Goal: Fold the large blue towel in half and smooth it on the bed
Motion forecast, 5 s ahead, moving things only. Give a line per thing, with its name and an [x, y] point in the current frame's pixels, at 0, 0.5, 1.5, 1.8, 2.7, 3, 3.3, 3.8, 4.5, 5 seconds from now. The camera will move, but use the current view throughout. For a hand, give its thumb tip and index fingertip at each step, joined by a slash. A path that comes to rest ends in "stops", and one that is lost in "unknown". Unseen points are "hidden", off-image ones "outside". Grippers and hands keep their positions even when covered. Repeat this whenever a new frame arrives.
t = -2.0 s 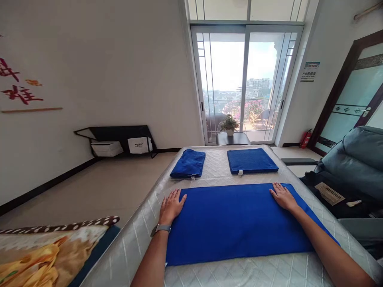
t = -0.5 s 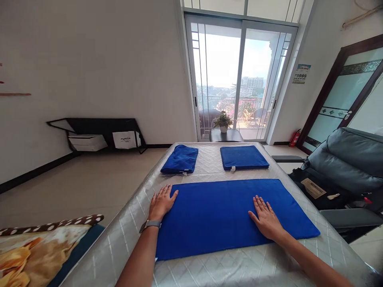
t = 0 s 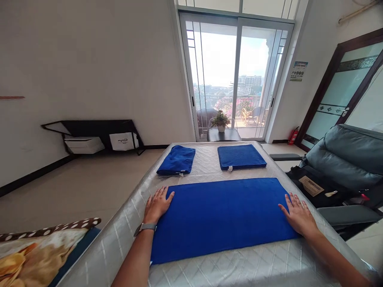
right hand: [278, 206]/[284, 195] [222, 194]/[224, 184] [270, 184]/[272, 178] [270, 184]/[272, 178] [196, 195]/[199, 185] [178, 199]/[184, 187] [186, 197]/[190, 186] [216, 190]/[219, 180] [261, 184]/[264, 176] [270, 182]/[274, 177]

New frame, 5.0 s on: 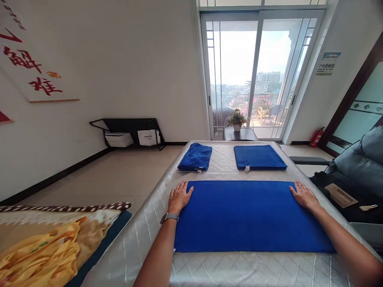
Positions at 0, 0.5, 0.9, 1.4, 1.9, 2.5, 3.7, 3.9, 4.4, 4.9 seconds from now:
right hand: [291, 188]/[296, 182] [231, 201]/[233, 189] [213, 217]/[217, 200] [294, 213]/[298, 202] [275, 215]/[273, 199] [191, 244]/[195, 217] [281, 211]/[278, 199] [230, 207]/[230, 194] [193, 200]/[200, 187] [251, 190]/[254, 182]

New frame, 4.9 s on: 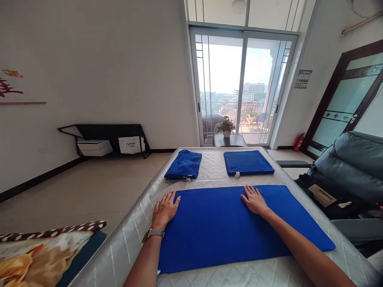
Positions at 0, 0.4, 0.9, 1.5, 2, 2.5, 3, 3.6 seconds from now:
right hand: [241, 196]/[244, 187] [279, 193]/[280, 186] stops

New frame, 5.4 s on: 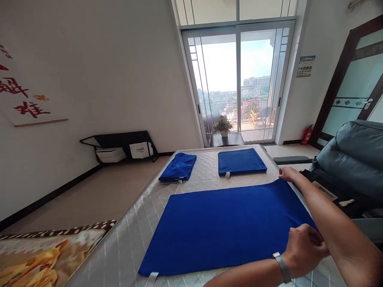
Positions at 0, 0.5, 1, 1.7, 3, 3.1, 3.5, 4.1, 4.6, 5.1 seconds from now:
large blue towel: [227, 225] [212, 230] [197, 228] [188, 230] [259, 245] [253, 255] [212, 228] [206, 226] [200, 223] [197, 266]
left hand: [337, 253]/[323, 246] [187, 256]/[186, 258] [134, 272]/[137, 277] [124, 261]/[132, 262] outside outside [169, 256]/[174, 257] [155, 267]/[161, 255] [142, 254]/[147, 248] [127, 215]/[130, 213]
right hand: [279, 178]/[280, 177] [195, 179]/[195, 179] [167, 198]/[167, 197] [178, 179]/[177, 178] [310, 162]/[312, 153] [288, 153]/[290, 146] [194, 186]/[190, 184] [253, 265]/[247, 260] [256, 249]/[250, 241] [267, 226]/[267, 218]

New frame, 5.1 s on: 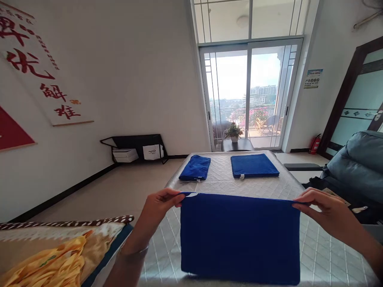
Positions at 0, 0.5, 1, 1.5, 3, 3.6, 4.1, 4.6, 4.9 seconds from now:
large blue towel: [239, 238] [229, 186] [232, 210] stops
left hand: [185, 196]/[182, 196] [185, 184]/[186, 186] [199, 230]/[199, 232] [228, 240]/[230, 236] [249, 235]/[248, 216] [234, 227]/[229, 211] [214, 233]/[206, 216] [218, 230]/[208, 215] [259, 208]/[255, 196]
right hand: [296, 209]/[294, 204] [276, 192]/[277, 190] [272, 235]/[266, 237] [273, 239]/[267, 240] [253, 220]/[255, 207] [254, 219]/[255, 207] [254, 221]/[256, 209] [248, 203]/[251, 194] [253, 206]/[251, 196]

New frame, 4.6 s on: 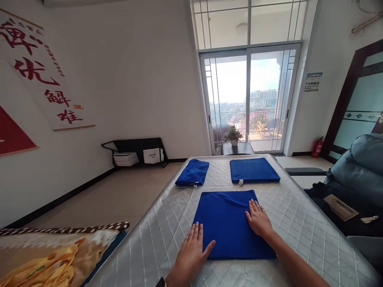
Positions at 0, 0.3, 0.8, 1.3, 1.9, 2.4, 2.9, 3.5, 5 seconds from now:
left hand: [214, 241]/[204, 224] [258, 217]/[254, 203] [237, 211]/[231, 201] [210, 206]/[202, 199] [210, 207]/[202, 200] [248, 228]/[248, 214] [251, 198]/[247, 192] [224, 198]/[221, 192] [212, 199]/[206, 192]
right hand: [246, 211]/[250, 200] [252, 214]/[250, 203] [250, 211]/[251, 201] [250, 212]/[252, 201] [247, 197]/[249, 189] [247, 197]/[249, 190] [248, 198]/[248, 190] [247, 197]/[249, 189] [246, 203]/[250, 194]

